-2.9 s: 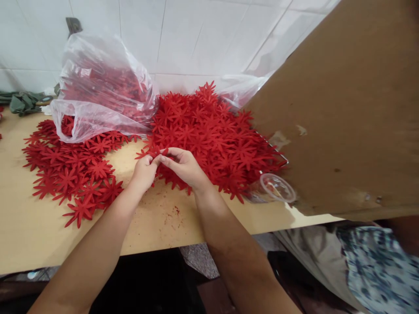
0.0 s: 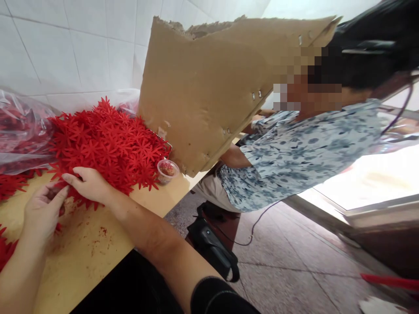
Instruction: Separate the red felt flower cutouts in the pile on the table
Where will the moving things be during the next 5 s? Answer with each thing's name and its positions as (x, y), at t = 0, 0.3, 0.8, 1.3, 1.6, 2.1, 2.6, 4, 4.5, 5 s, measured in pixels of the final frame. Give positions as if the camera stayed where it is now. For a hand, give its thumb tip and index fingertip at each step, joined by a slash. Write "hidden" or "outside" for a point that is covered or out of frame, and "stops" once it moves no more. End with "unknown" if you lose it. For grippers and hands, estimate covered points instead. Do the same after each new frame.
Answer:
stack of red felt flowers: (62, 184) (60, 181) (59, 182) (62, 186) (48, 187) (62, 193) (69, 191) (69, 186) (69, 190) (51, 207)
red felt flower cutout: hidden hidden hidden (66, 183) (87, 170) hidden hidden hidden hidden hidden
red felt flower cutout: hidden hidden hidden hidden hidden hidden (71, 179) (89, 162) hidden hidden
red felt flower cutout: hidden hidden hidden hidden hidden hidden hidden (71, 185) (77, 181) (82, 180)
left hand: (76, 187)/(64, 186) (69, 185)/(58, 189) (65, 186)/(62, 189) (59, 189)/(62, 190) (49, 190)/(52, 191) (69, 188)/(65, 201) (79, 190)/(76, 196) (71, 189)/(67, 199) (72, 190)/(69, 200) (27, 188)/(56, 190)
right hand: (57, 180)/(75, 185) (58, 183)/(65, 183) (60, 187)/(69, 193) (64, 187)/(83, 191) (84, 166)/(96, 173) (58, 193)/(69, 192) (69, 179)/(84, 188) (86, 167)/(90, 158) (78, 174)/(84, 179) (73, 181)/(76, 179)

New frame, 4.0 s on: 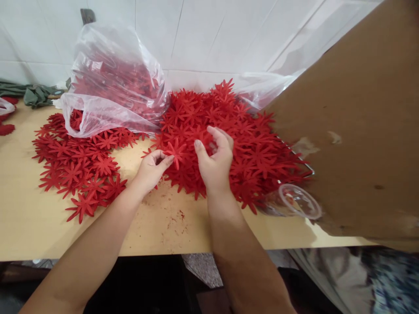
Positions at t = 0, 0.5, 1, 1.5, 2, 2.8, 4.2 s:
stack of red felt flowers: (174, 153) (172, 155) (154, 163) (160, 163) (173, 152) (182, 154) (172, 152)
red felt flower cutout: (176, 152) (183, 151) (194, 152) hidden hidden hidden hidden
left hand: (175, 156)/(167, 163) (175, 157)/(169, 164) (148, 139)/(161, 150) (138, 138)/(164, 143) (167, 150)/(177, 156) (144, 143)/(180, 150) (174, 155)/(169, 157)
right hand: (198, 141)/(203, 133) (188, 145)/(189, 152) (188, 149)/(187, 149) (166, 162)/(168, 164) (175, 153)/(176, 150) (183, 149)/(183, 148) (173, 152)/(175, 163)

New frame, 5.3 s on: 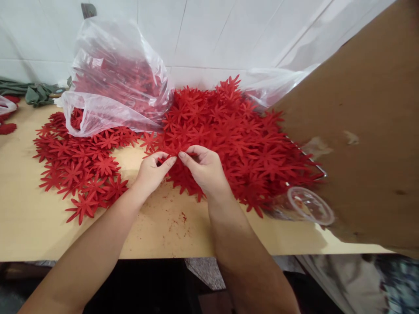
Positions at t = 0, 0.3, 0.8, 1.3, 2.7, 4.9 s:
stack of red felt flowers: (175, 154) (171, 157) (171, 158) (167, 154) (172, 149) (153, 136)
red felt flower cutout: (179, 150) (194, 148) (202, 131) (202, 131) (202, 131) hidden
left hand: (176, 158)/(171, 165) (169, 157)/(176, 156) (172, 165)/(177, 152) (167, 156)/(164, 149) (176, 153)/(172, 154) (150, 146)/(154, 145)
right hand: (175, 153)/(180, 158) (200, 139)/(202, 158) (198, 145)/(212, 130) (168, 160)/(169, 156) (179, 149)/(178, 161) (146, 136)/(145, 134)

